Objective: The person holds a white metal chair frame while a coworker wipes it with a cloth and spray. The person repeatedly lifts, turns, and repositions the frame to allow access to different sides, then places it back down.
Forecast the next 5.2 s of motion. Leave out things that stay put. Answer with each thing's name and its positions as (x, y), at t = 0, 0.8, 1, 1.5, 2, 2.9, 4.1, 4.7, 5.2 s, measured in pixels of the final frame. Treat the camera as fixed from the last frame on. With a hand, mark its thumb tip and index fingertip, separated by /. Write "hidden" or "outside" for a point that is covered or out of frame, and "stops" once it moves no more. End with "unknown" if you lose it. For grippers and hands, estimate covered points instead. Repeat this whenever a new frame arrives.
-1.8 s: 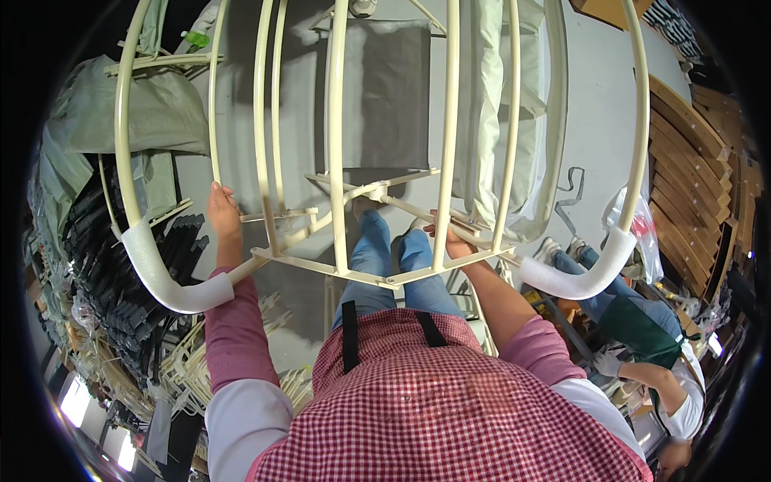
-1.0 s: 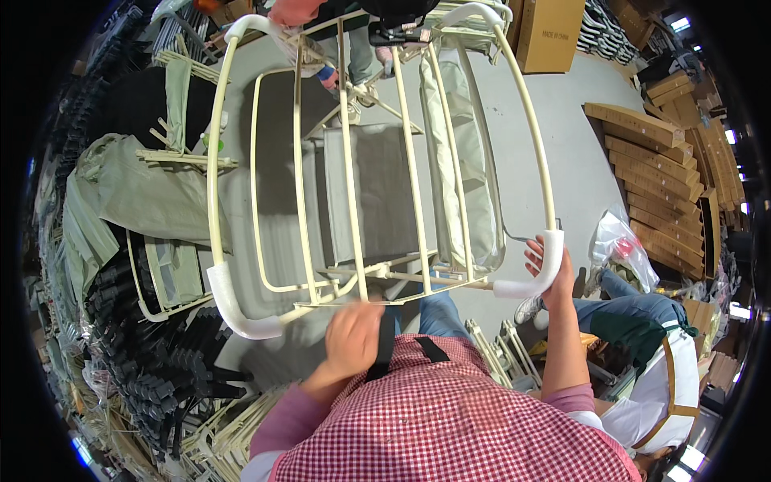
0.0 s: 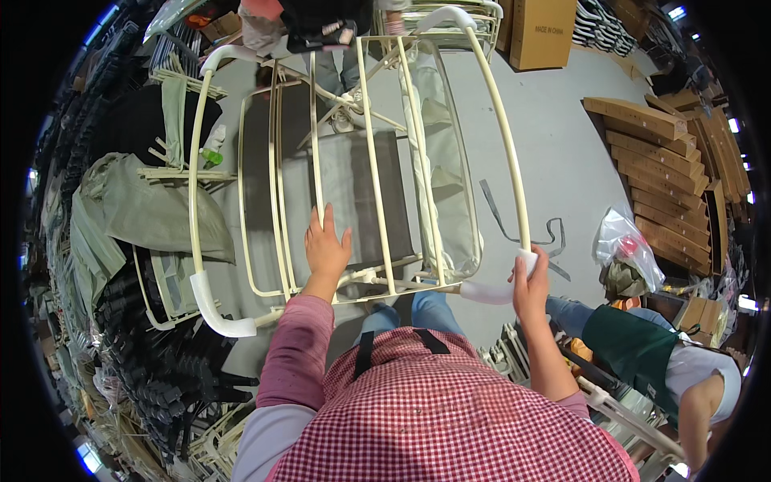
cream folding metal frame with fabric pocket and foam corners: (355, 169) (335, 177) (332, 180) (335, 184) (357, 191) (364, 173) (344, 152) (326, 178) (315, 170)
left hand: (349, 230)/(328, 206) (216, 290)/(219, 296) (217, 294)/(221, 299) (221, 301)/(219, 302) (334, 309)/(329, 300) (378, 202)/(382, 211) (217, 279)/(216, 282) (197, 321)/(194, 317) (193, 334)/(191, 329)
right hand: (521, 256)/(528, 247) (518, 235)/(523, 234) (522, 231)/(526, 238) (524, 232)/(528, 236) (524, 243)/(531, 237) (524, 263)/(532, 251) (506, 251)/(509, 253) (524, 243)/(528, 244) (529, 241)/(532, 242)

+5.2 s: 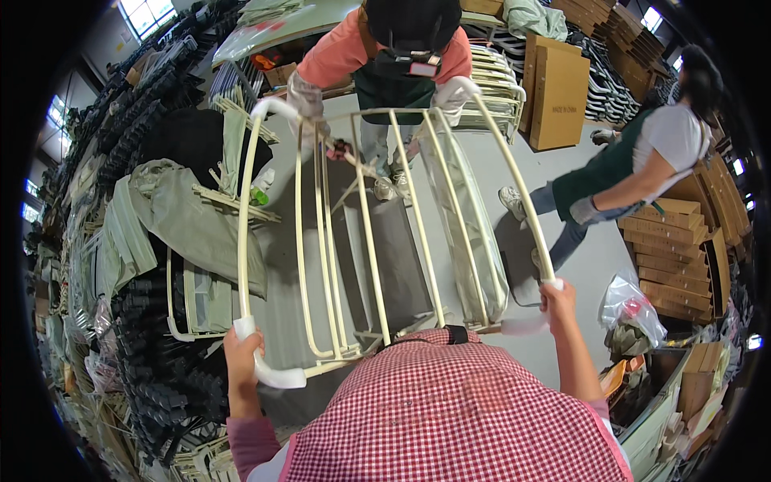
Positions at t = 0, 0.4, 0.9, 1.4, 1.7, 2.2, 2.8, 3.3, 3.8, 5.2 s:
cream folding metal frame with fabric pocket and foam corners: (388, 223) (401, 217) (409, 213) (393, 212) (403, 204) (428, 199) (422, 183) (453, 143) (440, 134) hidden
cream folding metal frame with fabric pocket and foam corners: (201, 293) (201, 293) (201, 293) (201, 293) (201, 293) (201, 293) (201, 293) (201, 293) (201, 293) (184, 281)
left hand: (257, 334)/(255, 330) (260, 312)/(256, 300) (236, 253)/(239, 241) (227, 296)/(224, 279) (245, 290)/(242, 272) (295, 295)/(291, 272) (353, 253)/(342, 234) (492, 258)/(461, 229) (286, 362)/(291, 362) (188, 314)/(183, 317)
right hand: (541, 287)/(543, 288) (544, 297)/(544, 298) (514, 303)/(513, 305) (525, 294)/(527, 295) (535, 288)/(538, 290) (569, 281)/(570, 283) (532, 243)/(515, 241) (533, 188)/(508, 189) (444, 256)/(448, 252) (279, 305)/(289, 305)

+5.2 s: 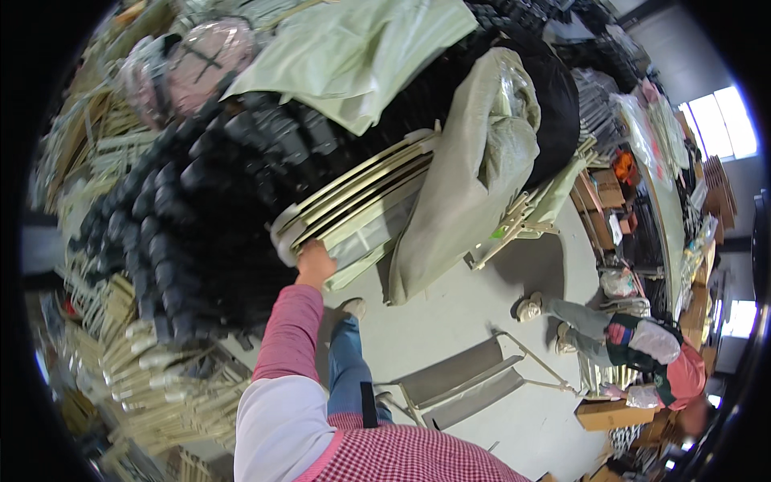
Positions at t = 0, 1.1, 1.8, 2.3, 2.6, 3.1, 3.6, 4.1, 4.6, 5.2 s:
cream folding metal frame with fabric pocket and foam corners: (367, 205) (407, 214) outside outside outside outside outside outside outside outside
left hand: (333, 259)/(319, 244) (336, 228)/(321, 200) outside outside outside outside outside/(474, 477) (484, 480)/(480, 479) (460, 469)/(460, 468) (457, 476)/(457, 475)
right hand: (467, 450)/(466, 448) (405, 465)/(398, 465) (421, 470)/(416, 468) outside outside/(441, 480) (469, 480)/(474, 476) outside outside outside outside

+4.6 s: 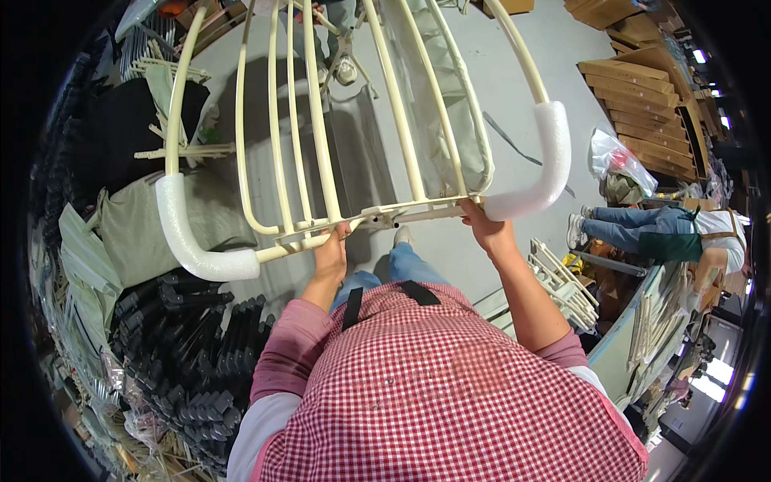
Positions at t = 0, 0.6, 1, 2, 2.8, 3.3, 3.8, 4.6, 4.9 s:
cream folding metal frame with fabric pocket and foam corners: (367, 108) (372, 134) (374, 146) (375, 160) (391, 166) (403, 169) (407, 172) (412, 179) (411, 180)
left hand: (339, 223)/(337, 222) (336, 234)/(341, 230) (354, 232)/(355, 236) (376, 231)/(382, 225) (356, 239)/(358, 234) (370, 231)/(372, 227) (369, 233)/(372, 227) (382, 221)/(390, 221) (379, 221)/(391, 224)
right hand: (464, 200)/(465, 205) (478, 215)/(473, 218) (471, 217)/(467, 218) (449, 218)/(451, 218) (453, 213)/(451, 212) (447, 225)/(450, 220) (451, 220)/(454, 219) (452, 214)/(447, 217) (451, 215)/(445, 218)

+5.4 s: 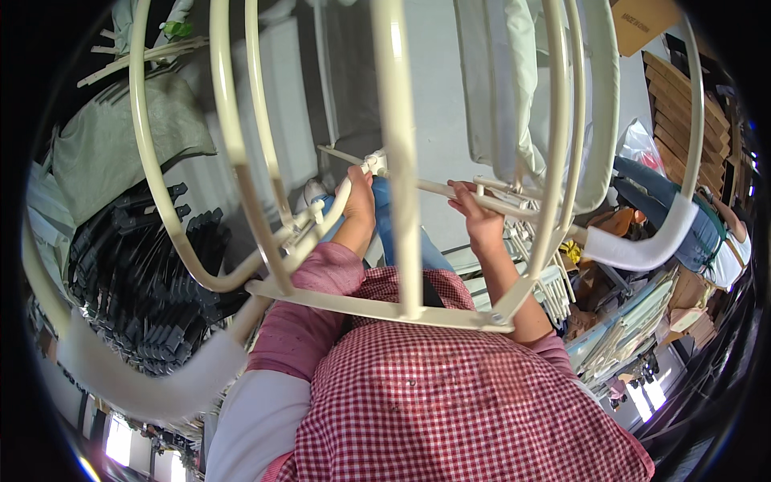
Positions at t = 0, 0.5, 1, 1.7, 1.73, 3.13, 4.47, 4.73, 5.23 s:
cream folding metal frame with fabric pocket and foam corners: (398, 120) (376, 127) (394, 128) (391, 136) (389, 137) (409, 124) (388, 125) (385, 132) (380, 117)
left hand: (355, 167)/(371, 169) (350, 183)/(363, 184) (361, 181)/(374, 181) (363, 186)/(376, 185) (363, 185)/(376, 185) (378, 179)/(384, 178) (374, 181)/(382, 179) (374, 180)/(385, 179) (383, 211)/(380, 206)
right hand: (461, 186)/(458, 184) (452, 193)/(453, 194) (458, 190)/(458, 190) (460, 193)/(461, 192) (460, 193)/(461, 192) (449, 188)/(454, 182) (443, 180)/(445, 177) (444, 181)/(444, 178) (445, 195)/(445, 190)

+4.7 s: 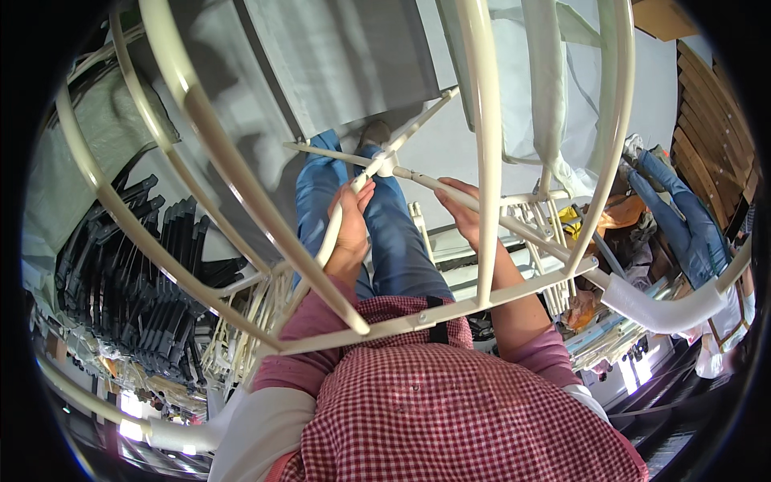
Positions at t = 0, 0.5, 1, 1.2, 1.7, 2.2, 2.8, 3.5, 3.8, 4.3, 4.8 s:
cream folding metal frame with fabric pocket and foam corners: (361, 120) (357, 96) (279, 16) outside (377, 95) (176, 232) (272, 94) outside outside outside outside
left hand: (349, 184)/(364, 178) (363, 215)/(360, 207) (158, 351)/(166, 327) (145, 354)/(147, 333) (166, 371)/(154, 359) (196, 385)/(176, 367) (206, 400)/(186, 389) (232, 367)/(179, 409) (309, 249)/(287, 220) (286, 117)/(297, 134) unknown
right hand: (438, 192)/(439, 184) (439, 200)/(441, 189) (690, 264)/(677, 229) (688, 233)/(697, 203) (687, 214)/(691, 209) (660, 259)/(713, 263) (692, 243)/(708, 243) (653, 232)/(665, 209) (656, 234)/(654, 220) (656, 241)/(659, 228) (724, 132)/(728, 111)

